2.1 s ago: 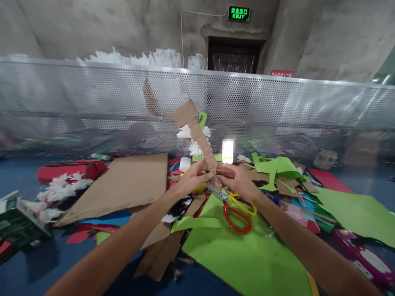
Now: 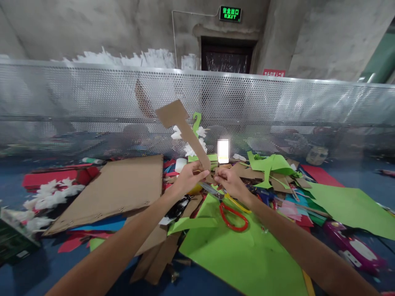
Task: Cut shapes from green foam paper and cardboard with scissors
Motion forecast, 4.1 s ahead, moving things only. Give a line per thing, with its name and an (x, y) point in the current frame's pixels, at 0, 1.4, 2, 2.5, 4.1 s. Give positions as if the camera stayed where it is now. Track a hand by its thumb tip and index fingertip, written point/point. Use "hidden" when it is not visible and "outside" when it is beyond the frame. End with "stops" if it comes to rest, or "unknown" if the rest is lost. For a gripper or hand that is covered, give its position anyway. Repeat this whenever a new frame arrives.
T-shaped cardboard cutout with hooked tip: (190, 136) (170, 160) (193, 156) (233, 207) (237, 221)
long green foam strip: (193, 224) (193, 224) (193, 224) (193, 224) (185, 200)
brown cardboard strip: (146, 260) (146, 260) (146, 260) (153, 230) (156, 186)
left hand: (212, 173)/(207, 169) (209, 170)/(207, 176) (193, 198)/(191, 196) (191, 200)/(186, 198) (183, 163)/(178, 167)
right hand: (208, 178)/(216, 181) (211, 178)/(217, 172) (233, 156)/(236, 155) (233, 163)/(234, 159) (225, 169)/(224, 166)

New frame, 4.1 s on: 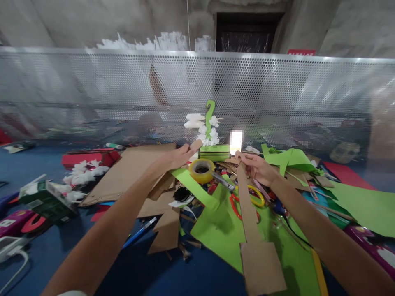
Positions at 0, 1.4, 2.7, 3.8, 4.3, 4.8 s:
T-shaped cardboard cutout with hooked tip: (248, 214) (220, 184) (220, 161) (221, 171) (223, 185) (224, 184)
long green foam strip: (196, 188) (178, 223) stops
left hand: (195, 152)/(190, 155) (233, 185)/(232, 177) (208, 171)/(215, 169) (199, 175)/(216, 179) (213, 187)/(224, 192) (212, 186)/(227, 193)
right hand: (239, 160)/(237, 158) (242, 152)/(247, 149) (249, 149)/(248, 153) (244, 166)/(240, 172) (241, 196)/(239, 187) (240, 196)/(242, 191)

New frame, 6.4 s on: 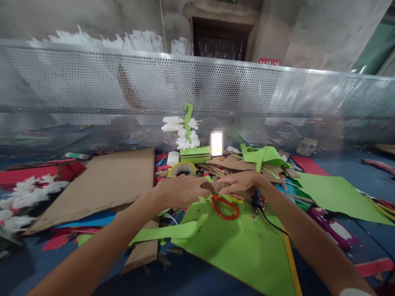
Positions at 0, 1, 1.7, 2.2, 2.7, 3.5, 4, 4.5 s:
T-shaped cardboard cutout with hooked tip: (207, 187) (208, 185) (216, 160) (217, 158) (211, 169) (196, 199) (195, 199) (194, 206)
scissors with red and yellow handles: (220, 200) (220, 200) (217, 194) (203, 195) (171, 175) (173, 171) stops
left hand: (198, 195)/(205, 197) (196, 192)/(205, 194) (205, 187)/(221, 187) (192, 187)/(207, 186) (160, 174)/(168, 169) (194, 203)/(190, 205) (189, 201)/(188, 202) (184, 208)/(186, 207)
right hand: (219, 196)/(217, 196) (218, 191)/(222, 194) (237, 169)/(228, 164) (239, 168)/(229, 162) (231, 177)/(229, 180) (200, 209)/(211, 208) (217, 196)/(215, 198) (219, 206)/(215, 204)

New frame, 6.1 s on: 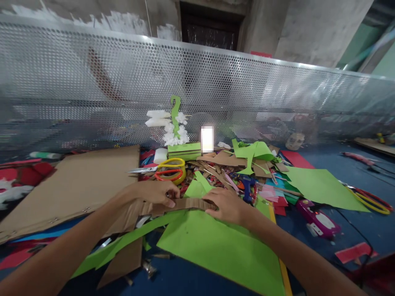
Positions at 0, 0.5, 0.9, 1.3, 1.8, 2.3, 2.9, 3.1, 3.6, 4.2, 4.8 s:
T-shaped cardboard cutout with hooked tip: (179, 204) (177, 205) (179, 204) (188, 205) (192, 204) stops
pink pen: (231, 182) (231, 182) (231, 182) (231, 182) (231, 182) (231, 182) (227, 180) (225, 172) (215, 181) (212, 190) (213, 192)
left hand: (173, 207)/(174, 203) (173, 208)/(174, 201) (171, 207)/(176, 201) (178, 211)/(185, 208) (177, 209)/(192, 206) (180, 210)/(204, 204) (183, 206)/(201, 206) (184, 205)/(201, 205) (182, 209)/(201, 205) stops
right hand: (206, 212)/(202, 202) (207, 211)/(207, 209) (208, 210)/(209, 211) (208, 211)/(208, 209) (209, 211)/(208, 211) (206, 212)/(207, 208) (231, 183)/(226, 175) (230, 179)/(224, 176) (209, 186)/(210, 190) (202, 197)/(202, 200) (205, 197)/(208, 204)

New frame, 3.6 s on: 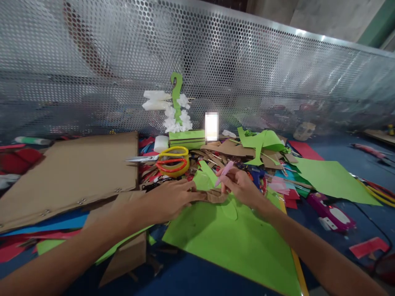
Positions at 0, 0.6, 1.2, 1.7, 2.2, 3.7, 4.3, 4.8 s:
pink pen: (224, 173) (219, 182) (221, 183) (222, 183) (224, 182) (227, 192) (224, 189) (220, 192)
right hand: (217, 177)/(218, 181) (209, 188)/(209, 192) (212, 189)/(216, 196) (214, 190)/(218, 196) (217, 189)/(231, 199) (221, 193)/(217, 198) (218, 192)/(212, 192) (215, 191)/(209, 197)

